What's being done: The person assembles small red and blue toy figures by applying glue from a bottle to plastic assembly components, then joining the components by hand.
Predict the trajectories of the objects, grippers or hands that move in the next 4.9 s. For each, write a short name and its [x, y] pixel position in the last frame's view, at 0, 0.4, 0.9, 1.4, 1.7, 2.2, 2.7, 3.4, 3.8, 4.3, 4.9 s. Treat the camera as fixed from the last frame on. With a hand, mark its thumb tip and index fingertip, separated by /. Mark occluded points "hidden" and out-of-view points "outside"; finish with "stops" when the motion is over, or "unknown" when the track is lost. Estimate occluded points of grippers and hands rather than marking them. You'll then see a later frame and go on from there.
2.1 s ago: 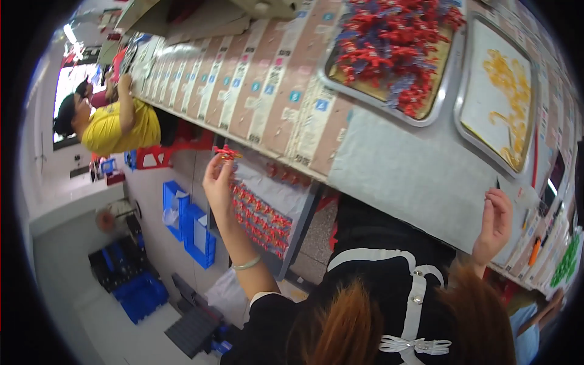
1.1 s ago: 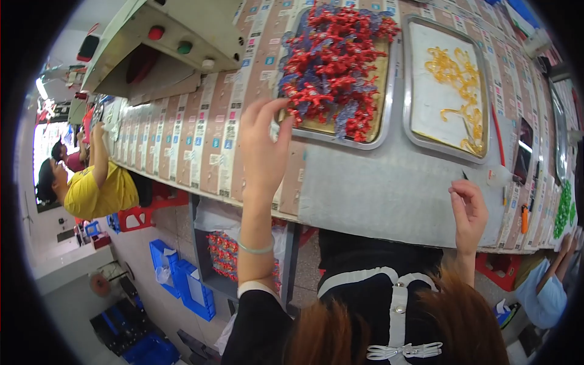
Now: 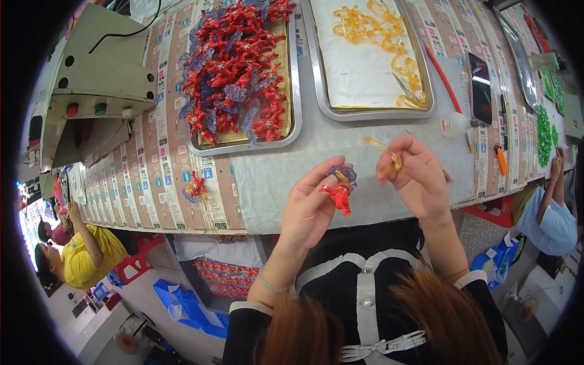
red and blue toy figure: [340, 190] [351, 201] [353, 207] [359, 201] [358, 206] [357, 197] [358, 194] [359, 191] [359, 184] [352, 182] [360, 184]
translucent yellow plastic piece: [387, 153] [352, 193] [351, 201] [356, 201] [354, 201] [351, 186] [354, 182] [366, 191] [376, 186] [371, 181] [379, 188]
left hand: [330, 179]/[338, 159] [344, 191]/[354, 169] [341, 207]/[349, 184] [360, 215]/[353, 183] [352, 221]/[349, 187] [353, 195]/[357, 169] [351, 185]/[355, 164] [345, 175]/[351, 164] [358, 195]/[357, 172] [354, 188]/[354, 182] [359, 192]/[359, 176]
right hand: [405, 153]/[398, 148] [374, 204]/[372, 194] [365, 213]/[376, 212] [366, 212]/[377, 211] [367, 213]/[377, 213] [376, 199]/[380, 192] [381, 196]/[376, 188] [369, 202]/[373, 185] [371, 199]/[370, 184] [376, 185]/[376, 179] [381, 199]/[375, 184]

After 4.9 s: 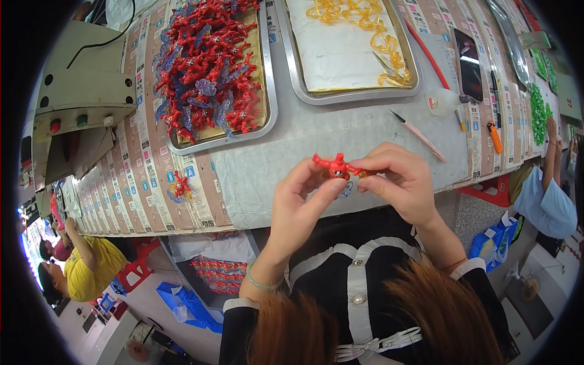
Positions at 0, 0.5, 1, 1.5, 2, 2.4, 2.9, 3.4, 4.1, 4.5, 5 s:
red and blue toy figure: [339, 171] [326, 167] [337, 184] [335, 182] [334, 175] [334, 177] [330, 176] [324, 179] [320, 176] [354, 185] [349, 179]
translucent yellow plastic piece: [360, 173] [330, 162] [334, 175] [332, 172] [332, 169] [332, 170] [328, 167] [330, 171] [326, 170] [356, 175] [341, 173]
white plastic glue bottle: [443, 102] [443, 102] [431, 145] [417, 197] [410, 196] [406, 199] [422, 193] [417, 189] [421, 190] [401, 147] [404, 151]
left hand: [337, 179]/[338, 162] [296, 156]/[315, 136] [327, 189]/[329, 152] [326, 187]/[326, 151] [328, 184]/[323, 143] [326, 181]/[325, 144] [321, 174]/[321, 144] [301, 164]/[316, 152] [297, 163]/[313, 149] [335, 193]/[345, 158] [345, 186]/[343, 161]
right hand: [362, 185]/[355, 169] [441, 121]/[472, 109] [438, 160]/[430, 121] [405, 226]/[433, 180] [394, 227]/[425, 178] [385, 228]/[420, 183] [416, 227]/[438, 172] [412, 208]/[430, 170] [417, 213]/[433, 171] [436, 137]/[401, 131] [437, 145]/[402, 133]

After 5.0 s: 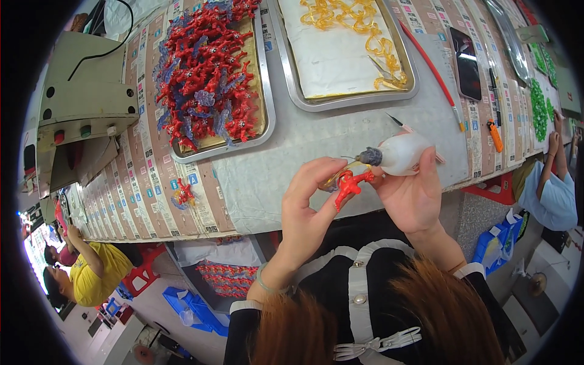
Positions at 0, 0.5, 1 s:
red and blue toy figure: [348, 183] [320, 174] [317, 175]
translucent yellow plastic piece: [339, 178] [328, 173] [322, 174]
white plastic glue bottle: [401, 154] [421, 158] [420, 188]
left hand: [345, 190]/[342, 165] [329, 182]/[326, 171] [326, 180]/[322, 175]
right hand: [435, 148]/[399, 137] [464, 166]/[430, 141] [408, 216]/[435, 171]

